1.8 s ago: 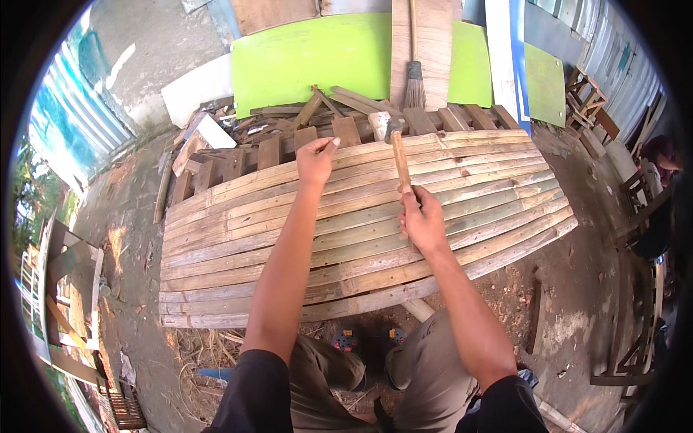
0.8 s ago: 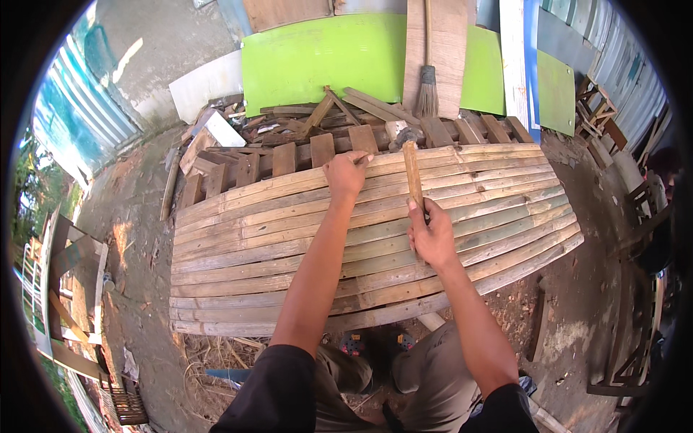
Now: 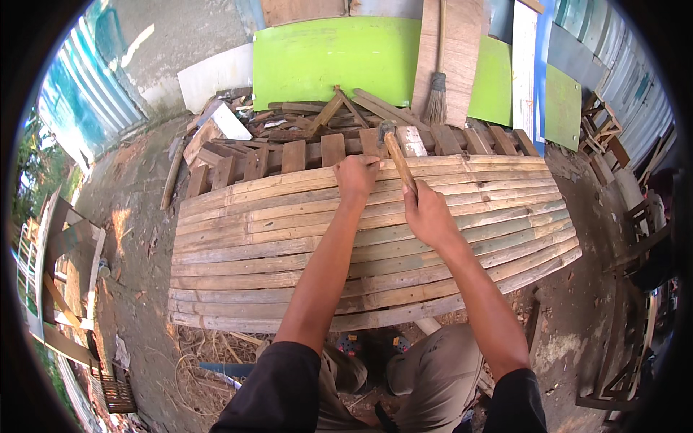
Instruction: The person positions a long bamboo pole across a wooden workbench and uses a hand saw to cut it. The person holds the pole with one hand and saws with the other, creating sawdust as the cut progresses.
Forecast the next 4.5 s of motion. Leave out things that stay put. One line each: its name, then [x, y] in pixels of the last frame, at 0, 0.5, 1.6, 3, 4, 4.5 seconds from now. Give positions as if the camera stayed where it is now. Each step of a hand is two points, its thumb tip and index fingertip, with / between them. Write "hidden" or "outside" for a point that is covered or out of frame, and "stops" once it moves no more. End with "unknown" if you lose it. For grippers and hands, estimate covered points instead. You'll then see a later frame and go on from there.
hammer with wooden handle: [401, 165] [408, 138] [406, 141] [404, 169] [422, 235] [430, 252]
left hand: [381, 163]/[376, 159] [370, 168]/[365, 154] [370, 184]/[356, 163] [359, 183]/[344, 161] [375, 257]/[357, 230] [467, 340]/[463, 320]
right hand: [406, 189]/[412, 197] [410, 168]/[416, 176] [414, 172]/[411, 182] [409, 194]/[417, 208] [432, 270]/[444, 257] [495, 338]/[499, 331]

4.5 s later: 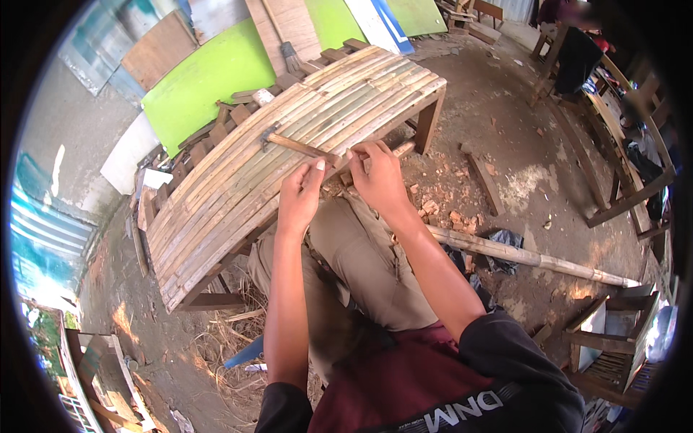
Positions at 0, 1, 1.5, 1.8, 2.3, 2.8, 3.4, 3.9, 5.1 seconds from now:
long bamboo pole: [509, 253] [509, 253] [509, 253] [509, 253] [509, 253] [509, 253] [492, 248] [497, 254] [503, 271]
left hand: [321, 163]/[324, 160] [246, 361]/[251, 358] [287, 421]/[287, 418] [317, 424]/[318, 421] [280, 426]/[282, 422] [213, 363]/[215, 357] [416, 220]/[418, 221] [407, 234]/[407, 232] [400, 230]/[393, 229]
right hand: [352, 153]/[357, 149] [255, 341]/[258, 338] [270, 397]/[267, 385] [309, 369]/[297, 355] [305, 378]/[302, 369] [228, 325]/[234, 318] [464, 255]/[473, 238] [462, 247]/[463, 238] [472, 275]/[479, 260]

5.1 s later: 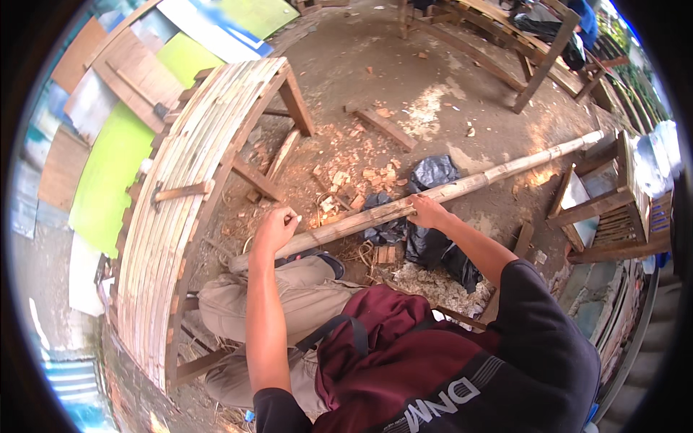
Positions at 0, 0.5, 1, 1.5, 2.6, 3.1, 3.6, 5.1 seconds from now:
long bamboo pole: [433, 197] [412, 195] [407, 194] [427, 195] [396, 217] [409, 225] [400, 258] hidden
left hand: [300, 218]/[294, 220] [282, 229]/[281, 228] [291, 235]/[276, 217] [323, 249]/[315, 214] [336, 262]/[331, 250] [154, 319]/[135, 289] [143, 362]/[125, 342] [192, 416]/outside
right hand: [408, 218]/[408, 200] [392, 189]/[400, 209] [397, 192]/[401, 203] [424, 179]/[419, 188] [489, 167]/[470, 164] [506, 191]/[462, 179] [477, 174]/[448, 169] unknown

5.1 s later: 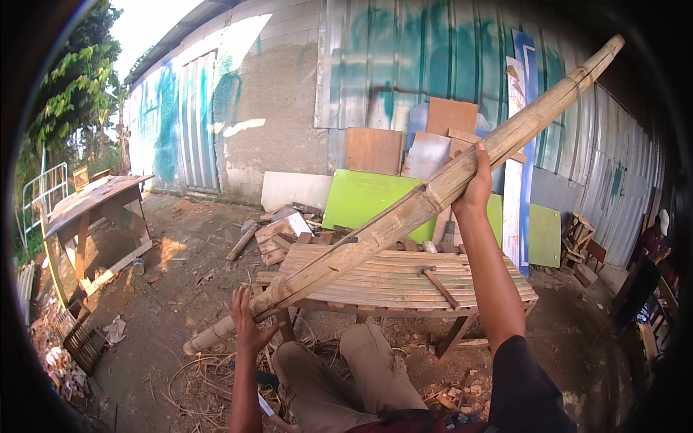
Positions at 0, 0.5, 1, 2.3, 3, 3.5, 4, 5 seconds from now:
long bamboo pole: [433, 197] [355, 194] [321, 127] [263, 72] [249, 80] [257, 88] [282, 124] [333, 242]
left hand: [283, 325]/[248, 291] [297, 280]/[277, 259] [280, 220]/[260, 210] [270, 166]/[245, 178] [253, 111]/[241, 124] [270, 94]/[264, 110] [289, 110]/[299, 128] [274, 237]/[283, 260]
right hand: [481, 146]/[468, 146] [375, 153]/[367, 160] [321, 103]/[322, 109] [251, 62]/[266, 72] [215, 233]/[241, 230] [264, 187]/[281, 185] [391, 207]/[401, 199] [425, 263]/[422, 242]

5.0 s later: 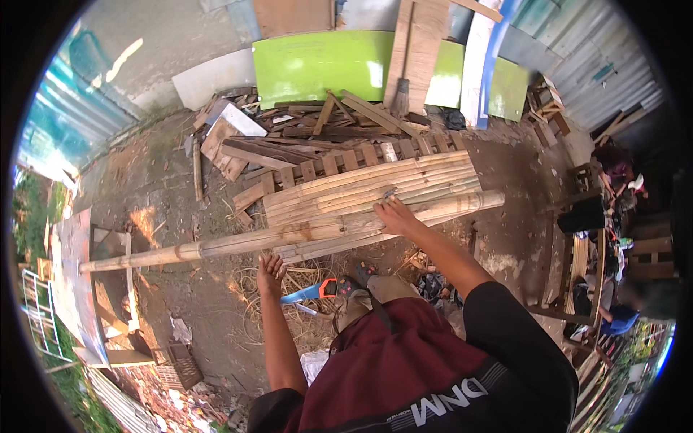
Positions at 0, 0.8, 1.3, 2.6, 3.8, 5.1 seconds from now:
long bamboo pole: [303, 232] [305, 204] [289, 199] [324, 178] [363, 174] [360, 174]
left hand: [259, 257]/[271, 255] [277, 252]/[282, 258] [258, 199]/[266, 213] [297, 177]/[298, 186] [324, 187]/[313, 172] [316, 188]/[303, 172]
right hand: [385, 230]/[379, 207] [389, 195]/[384, 177] [393, 183]/[385, 166] [413, 169]/[407, 152] [382, 177]/[380, 159] [370, 175]/[371, 160]

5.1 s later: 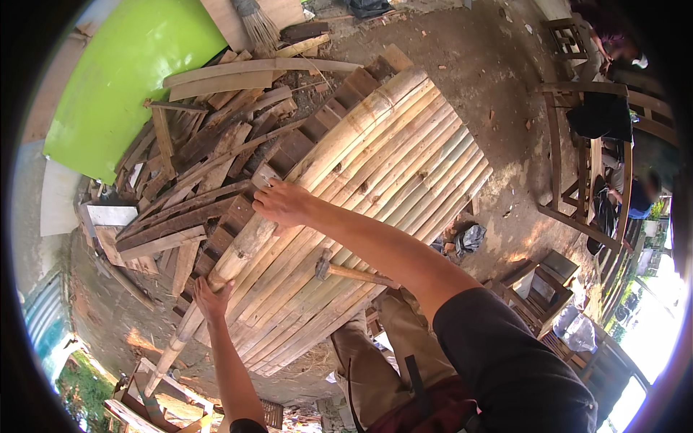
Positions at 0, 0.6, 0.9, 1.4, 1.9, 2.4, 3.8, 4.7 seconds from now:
long bamboo pole: [265, 222] [269, 217] [252, 246] [233, 270] [247, 230] [237, 214] [207, 301] [194, 311]
left hand: [231, 283]/[201, 275] [241, 270]/[209, 267] [250, 269]/[218, 269] [254, 266]/[220, 265] [244, 259]/[209, 255] [229, 254]/[194, 247] [245, 272]/[212, 263] [220, 296]/[194, 299]
right hand: [280, 233]/[265, 203] [291, 226]/[279, 192] [297, 224]/[280, 190] [294, 219]/[283, 184] [316, 247]/[325, 220] [343, 275]/[366, 255] [257, 243]/[240, 227] [209, 289]/[198, 277]

